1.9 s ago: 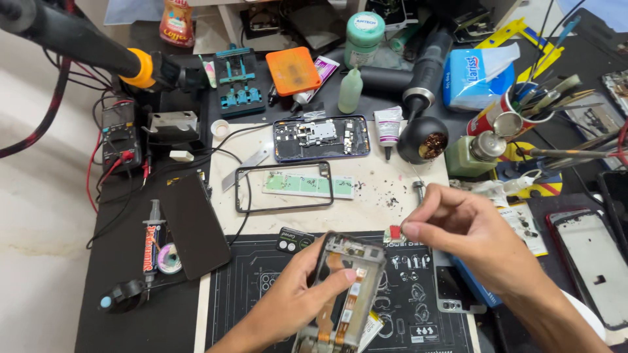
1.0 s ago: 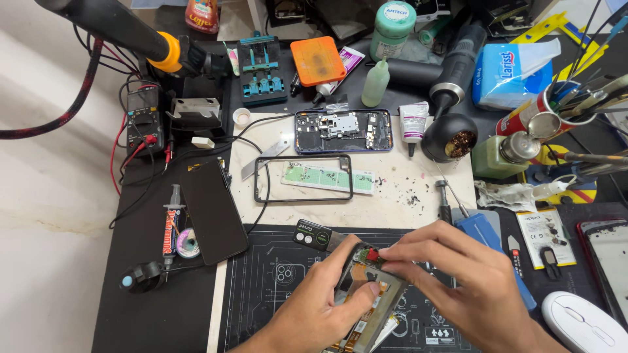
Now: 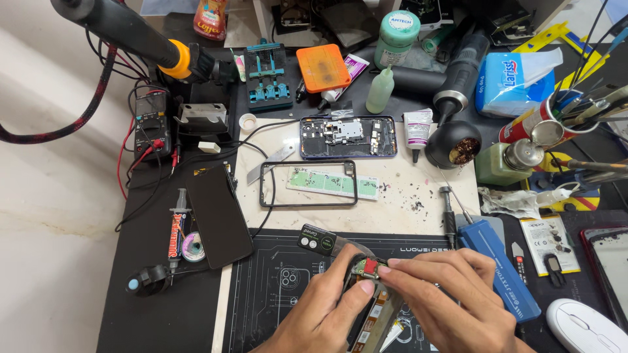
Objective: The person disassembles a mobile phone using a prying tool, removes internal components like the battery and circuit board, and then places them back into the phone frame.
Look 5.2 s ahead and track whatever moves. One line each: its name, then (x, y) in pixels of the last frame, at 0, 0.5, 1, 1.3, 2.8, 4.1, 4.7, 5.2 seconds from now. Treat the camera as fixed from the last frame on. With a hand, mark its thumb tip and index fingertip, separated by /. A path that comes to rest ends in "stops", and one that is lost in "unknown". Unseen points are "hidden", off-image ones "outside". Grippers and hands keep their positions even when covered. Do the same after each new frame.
opened phone chassis: (371, 314) (370, 316) (367, 319) (358, 328) (356, 346) (357, 349) (355, 351) (355, 335)
small green circuit board with red part: (368, 268) (364, 268) (362, 271) (352, 276) (348, 309) (350, 307) (344, 308) (339, 294)
left hand: (369, 280)/(377, 269) (366, 280)/(371, 264) (352, 287)/(353, 264) (342, 297)/(350, 274) (337, 321)/(344, 312) (337, 323)/(331, 288) (345, 316)/(342, 289) (341, 304)/(347, 292)
right hand: (395, 287)/(393, 269) (406, 300)/(389, 269) (393, 318)/(384, 270) (386, 315)/(370, 277) (390, 341)/(378, 319) (379, 322)/(371, 310) (383, 338)/(358, 305) (372, 324)/(353, 292)

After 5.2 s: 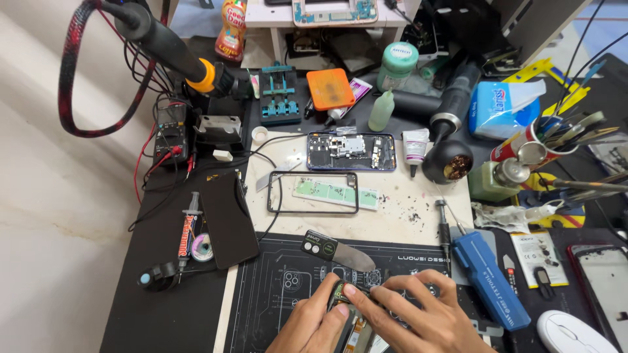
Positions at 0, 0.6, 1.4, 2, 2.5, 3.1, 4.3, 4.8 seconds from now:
opened phone chassis: (355, 331) (352, 329) (358, 335) (362, 349) (363, 340) (365, 340) (357, 333) (344, 313)
small green circuit board with red part: (341, 292) (338, 286) (351, 291) (356, 333) (358, 319) (361, 307) (354, 291) (348, 262)
left hand: (341, 304)/(347, 293) (339, 294)/(334, 277) (341, 296)/(349, 288) (342, 330)/(349, 326) (346, 316)/(343, 327) (349, 315)/(347, 327) (352, 300)/(352, 304) (339, 268)/(358, 267)
right hand: (371, 319)/(354, 287) (368, 312)/(348, 281) (372, 305)/(366, 274) (376, 343)/(368, 326) (381, 331)/(381, 315) (381, 322)/(378, 308) (370, 307)/(371, 302) (374, 259)/(371, 253)

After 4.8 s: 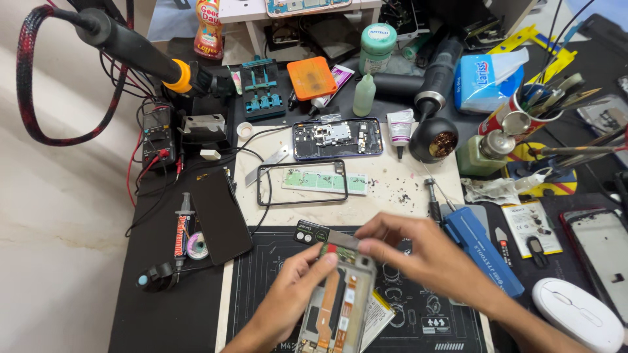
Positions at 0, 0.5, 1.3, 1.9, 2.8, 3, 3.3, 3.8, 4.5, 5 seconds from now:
opened phone chassis: (338, 304) (311, 276) (292, 278) (293, 293) (303, 298) (299, 297) (300, 297) (300, 297) (304, 305) (301, 306)
small green circuit board with red part: (339, 253) (294, 224) (281, 232) (293, 238) (306, 243) (302, 243) (300, 244) (302, 246) (306, 257) (319, 254)
black speaker cover piece: (362, 137) (362, 137) (347, 156) (319, 248) (307, 248) (306, 248) (306, 251) (307, 251) (317, 260) (325, 262)
left hand: (330, 259)/(350, 257) (287, 232)/(307, 226) (276, 239)/(293, 243) (288, 241)/(304, 242) (302, 256)/(317, 253) (296, 252)/(316, 247) (295, 251)/(313, 253) (296, 256)/(313, 255) (307, 268)/(316, 272) (317, 265)/(332, 263)
right hand: (364, 248)/(362, 242) (382, 146)/(353, 131) (357, 170)/(354, 153) (355, 275)/(337, 257) (343, 272)/(329, 249) (345, 273)/(327, 253) (346, 276)/(329, 255) (344, 273)/(330, 254) (340, 275)/(336, 251) (337, 278)/(345, 276)

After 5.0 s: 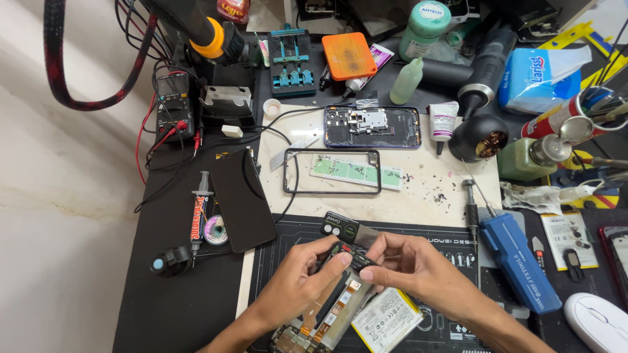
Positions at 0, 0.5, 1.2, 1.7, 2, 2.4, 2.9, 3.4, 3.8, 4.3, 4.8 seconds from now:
opened phone chassis: (326, 302) (350, 198) (351, 206) (348, 205) (356, 219) (362, 229) (365, 228) (369, 237) (365, 234) (343, 261) (337, 272)
small green circuit board with red part: (346, 250) (363, 252) (386, 254) (376, 260) (382, 275) (389, 282) (389, 281) (394, 294) (386, 293) (357, 326) (352, 329)
black speaker cover piece: (356, 259) (406, 211) (367, 256) (358, 258) (365, 273) (372, 282) (372, 281) (376, 289) (368, 286) (341, 316) (332, 327)
white battery with yellow edges: (387, 320) (387, 320) (387, 320) (394, 337) (448, 232) (380, 236) (368, 242) (370, 247) (365, 244) (343, 273) (336, 286)
left hand: (346, 261)/(359, 259) (279, 207)/(312, 184) (338, 199)/(331, 176) (340, 205)/(337, 166) (349, 224)/(335, 178) (347, 247)/(335, 193) (349, 244)/(337, 191) (358, 237)/(356, 195) (352, 229)/(360, 204) (339, 243)/(349, 224) (338, 256)/(344, 241)
right hand: (366, 276)/(372, 274) (403, 218)/(395, 227) (405, 308)/(402, 278) (418, 350)/(401, 304) (464, 232)/(439, 223) (394, 248)/(387, 235) (384, 253)/(389, 227) (393, 242)/(394, 226) (384, 234)/(388, 235) (387, 150)/(400, 142) (355, 132)/(382, 95)

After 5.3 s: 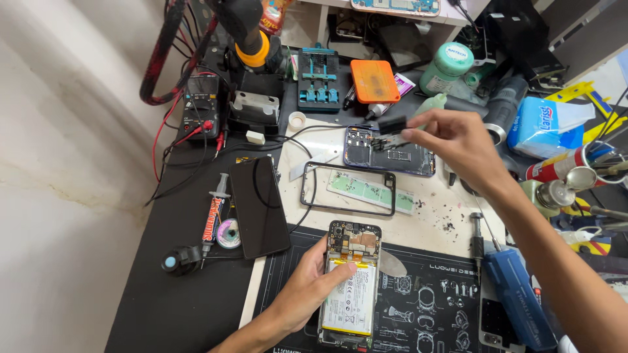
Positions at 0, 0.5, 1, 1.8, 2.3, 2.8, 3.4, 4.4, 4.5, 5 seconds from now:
opened phone chassis: (350, 284) (360, 293) (363, 290) (364, 293) (366, 293) (366, 294) (364, 293) (368, 289) (367, 289) (368, 281)
small green circuit board with red part: (360, 349) hidden hidden hidden hidden hidden hidden (380, 349) (379, 348) (385, 342)
black speaker cover piece: (343, 340) (348, 349) (360, 344) (360, 346) (361, 345) (362, 346) (364, 346) (364, 344) (362, 342) (368, 337)
white battery with yellow edges: (349, 297) (357, 312) (363, 311) (363, 311) (364, 309) (364, 309) (364, 308) (367, 305) (365, 303) (368, 295)
black and silver motherboard cover: (391, 134) (446, 227) (392, 262) (367, 260) (368, 260) (366, 260) (365, 257) (370, 253) (368, 251) (368, 242)
left hand: (354, 267)/(360, 248) (366, 285)/(374, 265) (371, 285)/(373, 255) (352, 258)/(372, 259) (352, 258)/(371, 263) (352, 257)/(371, 266) (344, 254)/(360, 271) (359, 305)/(354, 235) (361, 303)/(358, 235) (360, 294)/(353, 227)
right hand: (410, 139)/(409, 133) (469, 233)/(475, 203) (422, 270)/(422, 252) (394, 269)/(393, 248) (393, 264)/(388, 239) (392, 256)/(382, 256) (383, 273)/(390, 233) (383, 270)/(397, 236) (383, 269)/(394, 237) (385, 264)/(388, 229)

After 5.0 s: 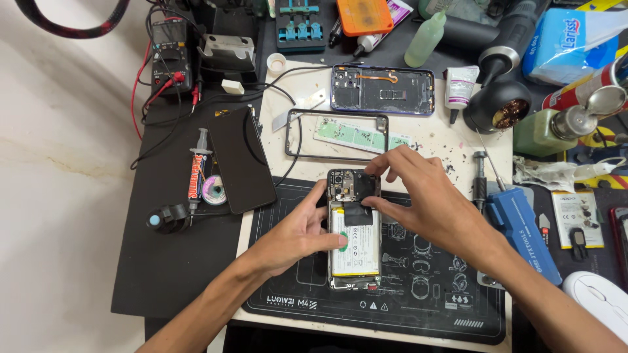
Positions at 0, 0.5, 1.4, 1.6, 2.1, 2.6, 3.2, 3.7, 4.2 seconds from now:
opened phone chassis: (354, 229) (355, 228) (352, 223) (348, 224) (348, 223) (314, 188) (332, 198) stops
small green circuit board with red part: (371, 286) (370, 283) (371, 274) (362, 275) (364, 276) (356, 233) (366, 249) stops
black speaker cover piece: (354, 282) (354, 280) (354, 272) (349, 272) (348, 273) (338, 235) (348, 249) stops
white battery with yellow edges: (354, 243) (355, 241) (353, 235) (349, 236) (348, 236) (320, 200) (336, 210) stops
black and silver motherboard cover: (355, 191) (357, 191) (430, 209) stops
dark purple phone frame: (382, 90) (382, 90) (382, 90) (369, 85) (381, 84) (417, 195) (426, 196) stops
small SIM card tray: (392, 95) (392, 95) (392, 95) (392, 95) (392, 95) (392, 95) (386, 89) (393, 108) (428, 162)
left hand: (344, 242)/(339, 176) (345, 240)/(342, 176) (342, 233)/(329, 174) (340, 236)/(328, 175) (338, 235)/(333, 174) (305, 203)/(289, 156) (322, 209)/(308, 159) stops
right hand: (368, 210)/(371, 174) (373, 207)/(367, 180) (397, 118)/(386, 53) (395, 114)/(382, 54) (402, 134)/(400, 60) (443, 227)/(432, 167) (397, 92)/(388, 80) (399, 115)/(401, 100) (416, 125)/(412, 98)

